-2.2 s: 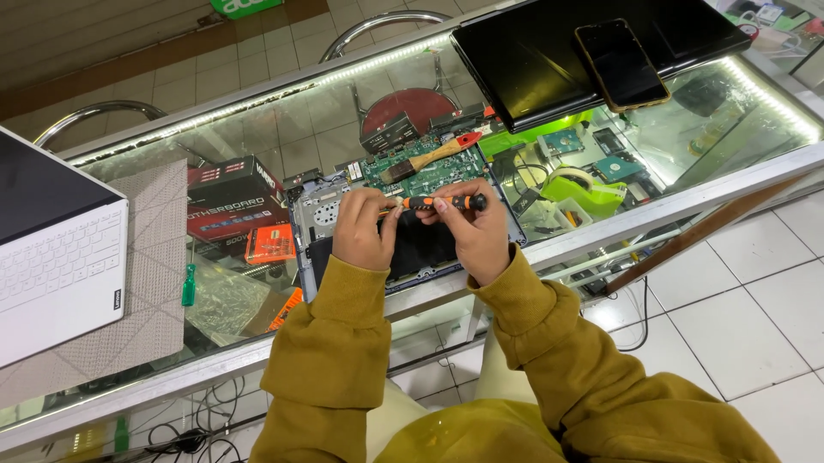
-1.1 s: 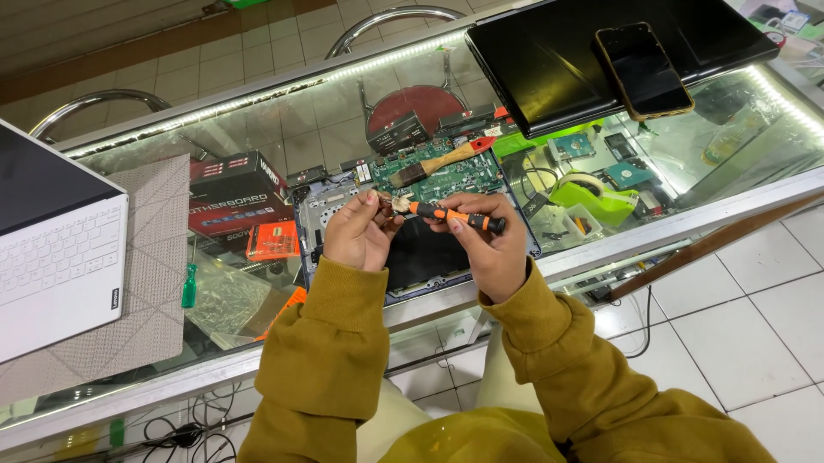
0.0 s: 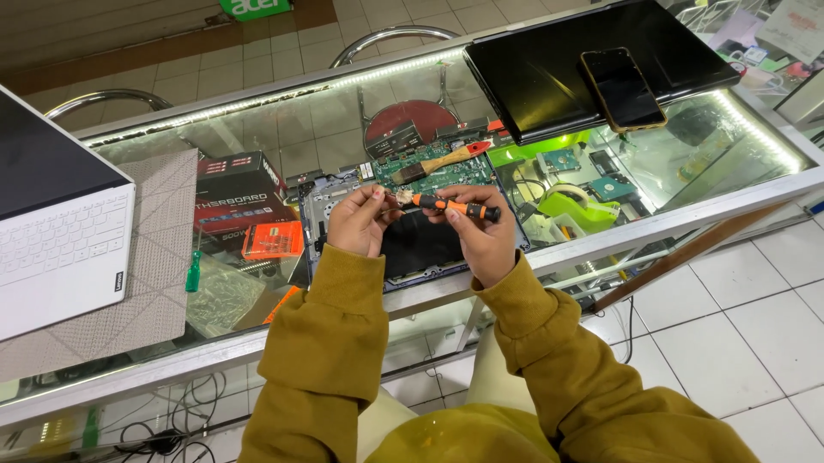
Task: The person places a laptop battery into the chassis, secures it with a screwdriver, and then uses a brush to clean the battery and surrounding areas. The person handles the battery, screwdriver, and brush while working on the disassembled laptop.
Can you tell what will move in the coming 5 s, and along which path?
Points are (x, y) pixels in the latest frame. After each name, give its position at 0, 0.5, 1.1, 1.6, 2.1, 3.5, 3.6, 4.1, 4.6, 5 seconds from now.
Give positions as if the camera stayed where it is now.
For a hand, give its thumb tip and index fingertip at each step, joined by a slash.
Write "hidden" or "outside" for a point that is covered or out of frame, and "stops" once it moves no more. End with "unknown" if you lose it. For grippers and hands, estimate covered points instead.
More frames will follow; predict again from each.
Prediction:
orange and black screwdriver: (445, 205) (400, 178) (319, 198) (312, 203) (293, 203) (299, 207) (295, 203) (294, 218) (288, 206) (287, 213)
left hand: (380, 190)/(383, 192) (338, 269)/(351, 261) (340, 276)/(350, 265) (335, 284)/(346, 271) (331, 285)/(346, 271) (327, 236)/(306, 219) (322, 231)/(310, 223) (313, 234)/(307, 219) (316, 235)/(300, 215) (313, 235)/(306, 220)
right hand: (451, 207)/(461, 205) (394, 181)/(403, 156) (308, 201)/(316, 192) (303, 214)/(310, 200) (287, 209)/(262, 163) (276, 199)/(259, 163) (278, 209)/(262, 182) (282, 206)/(255, 192) (275, 213)/(251, 180) (273, 222)/(249, 190)

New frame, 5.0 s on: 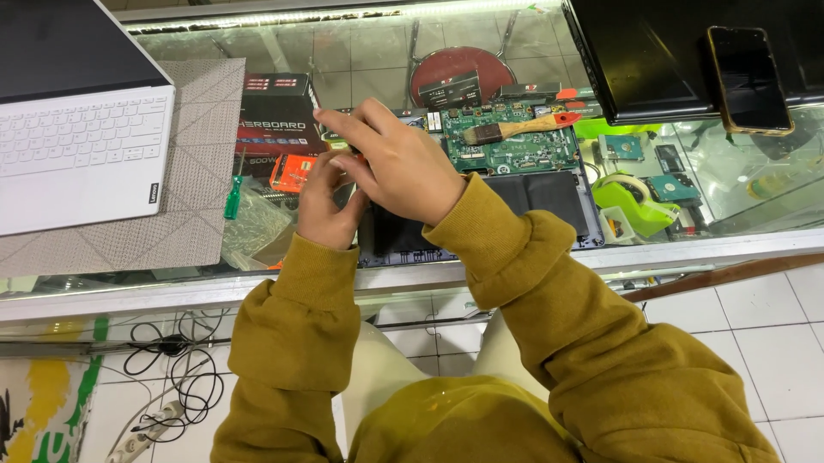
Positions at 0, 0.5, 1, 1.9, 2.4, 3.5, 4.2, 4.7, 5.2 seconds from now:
orange and black screwdriver: (352, 149) (344, 140) (344, 149) (339, 140) (346, 158) (355, 173) (345, 170) (353, 182) (348, 175)
right hand: (339, 157)/(320, 115) (340, 149)/(318, 101) (338, 155)/(316, 114) (338, 150)/(323, 115) (343, 161)/(316, 120) (354, 154)/(325, 111) (352, 169)/(323, 129) (343, 173)/(323, 118) (353, 167)/(330, 128)

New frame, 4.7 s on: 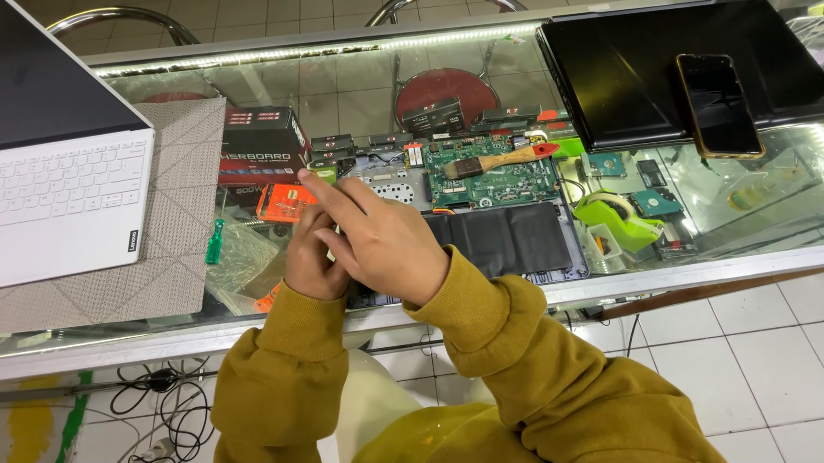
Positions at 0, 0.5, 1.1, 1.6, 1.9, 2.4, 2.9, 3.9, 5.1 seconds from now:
orange and black screwdriver: (333, 231) (328, 225) (483, 157) (550, 231) (560, 235) (508, 156) (532, 138) (601, 141) (412, 242)
wooden brush with red tip: (500, 159) (500, 159) (500, 159) (500, 159) (500, 159) (494, 168) (518, 143) (560, 169) (314, 226)
left hand: (353, 235)/(351, 213) (347, 228)/(348, 210) (342, 224)/(327, 200) (374, 250)/(342, 214) (375, 258)/(340, 218) (374, 260)/(340, 221) (373, 260)/(340, 221) (374, 261)/(340, 221) (315, 221)/(339, 228)
right hand: (321, 228)/(298, 178) (331, 221)/(306, 185) (494, 127)/(512, 97) (562, 201)/(572, 183) (576, 205)/(583, 186) (507, 184)/(520, 162) (531, 158)/(546, 151) (596, 135)/(575, 161) (407, 235)/(402, 220)

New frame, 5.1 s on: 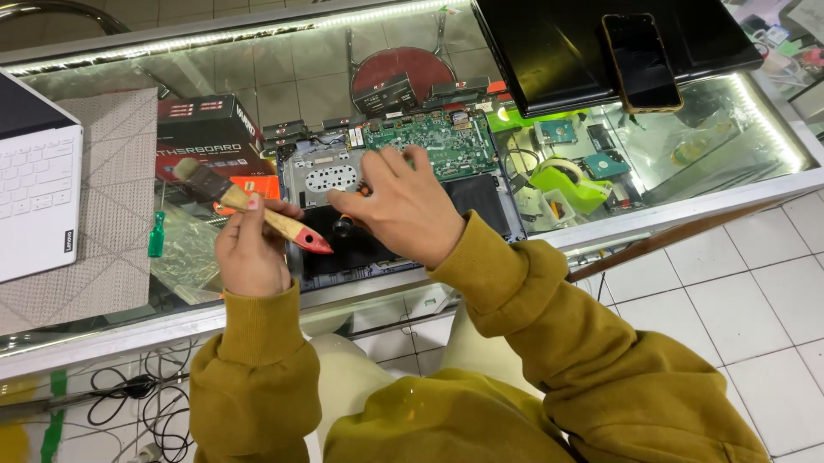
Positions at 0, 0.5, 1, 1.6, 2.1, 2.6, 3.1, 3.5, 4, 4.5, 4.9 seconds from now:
orange and black screwdriver: (350, 213) (334, 176) (315, 188) (315, 188) (315, 188) (322, 184) (315, 169) (308, 167) (359, 120) (373, 112) (364, 119)
wooden brush with red tip: (250, 206) (229, 226) (386, 201) (496, 187) (499, 182) (419, 225) (468, 210) (482, 208) (473, 210) (468, 212) (472, 195)
left hand: (253, 201)/(280, 207) (239, 224)/(264, 229) (365, 191)/(396, 212) (325, 235)/(328, 226) (322, 237)/(325, 229) (321, 205)/(310, 185) (303, 177)/(300, 173) (298, 176)/(296, 172) (351, 126)/(350, 121) (360, 119)/(364, 115) (336, 141)/(346, 123)
right hand: (346, 207)/(337, 193) (310, 199)/(311, 198) (391, 236)/(386, 215) (477, 164)/(483, 163) (502, 164)/(498, 166) (417, 217)/(417, 222) (475, 202)/(469, 203) (504, 198)/(496, 201) (496, 204)/(489, 206) (493, 211)/(488, 210) (483, 187)/(479, 185)

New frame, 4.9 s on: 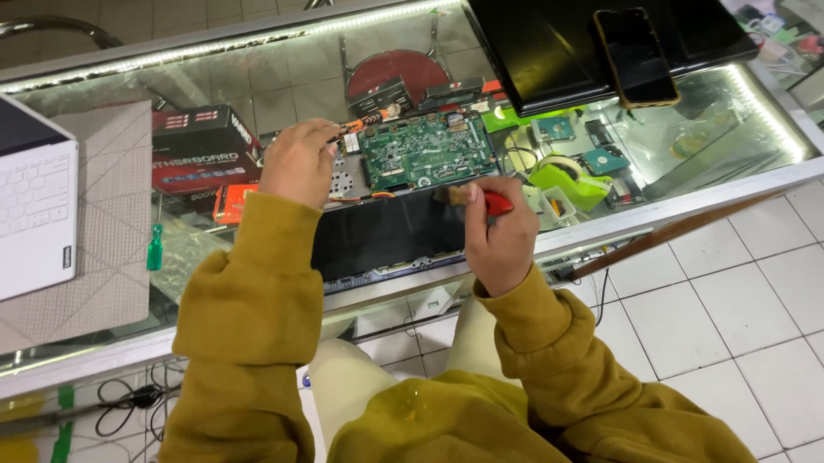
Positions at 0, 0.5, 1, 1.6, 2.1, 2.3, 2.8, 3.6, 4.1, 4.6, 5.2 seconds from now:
wooden brush with red tip: (469, 197) (315, 248) (371, 241) (340, 285) (391, 286) (396, 291) (341, 317) (425, 305) (519, 281) (518, 283) (341, 339)
left hand: (329, 146)/(339, 128) (291, 221)/(304, 212) (291, 226)/(300, 210) (304, 237)/(306, 219) (311, 244)/(306, 222) (315, 247)/(308, 221) (323, 253)/(307, 220) stops
right hand: (479, 190)/(474, 188) (299, 247)/(297, 244) (377, 222)/(374, 228) (332, 292)/(329, 285) (390, 298)/(391, 287) (399, 312)/(394, 304) (355, 363)/(354, 347) (424, 347)/(422, 336) (511, 309)/(515, 297) (524, 291)/(527, 287) (343, 376)/(339, 368)

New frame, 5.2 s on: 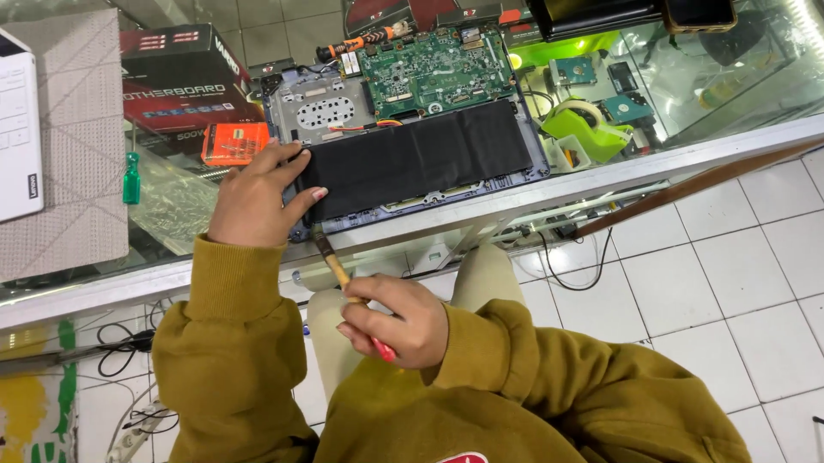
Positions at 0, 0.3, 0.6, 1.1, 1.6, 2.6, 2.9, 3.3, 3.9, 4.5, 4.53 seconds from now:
wooden brush with red tip: (345, 283) (451, 253) (373, 281) (391, 273) (513, 237) (395, 261) (524, 211) (375, 262) (359, 264) (407, 251) (383, 258)
right hand: (347, 322)/(343, 313) (462, 271)/(458, 265) (375, 332)/(378, 318) (386, 308)/(392, 292) (517, 253)/(516, 253) (389, 296)/(391, 290) (539, 213)/(538, 210) (378, 296)/(383, 288) (379, 297)/(370, 287) (418, 276)/(417, 268) (402, 281)/(400, 272)

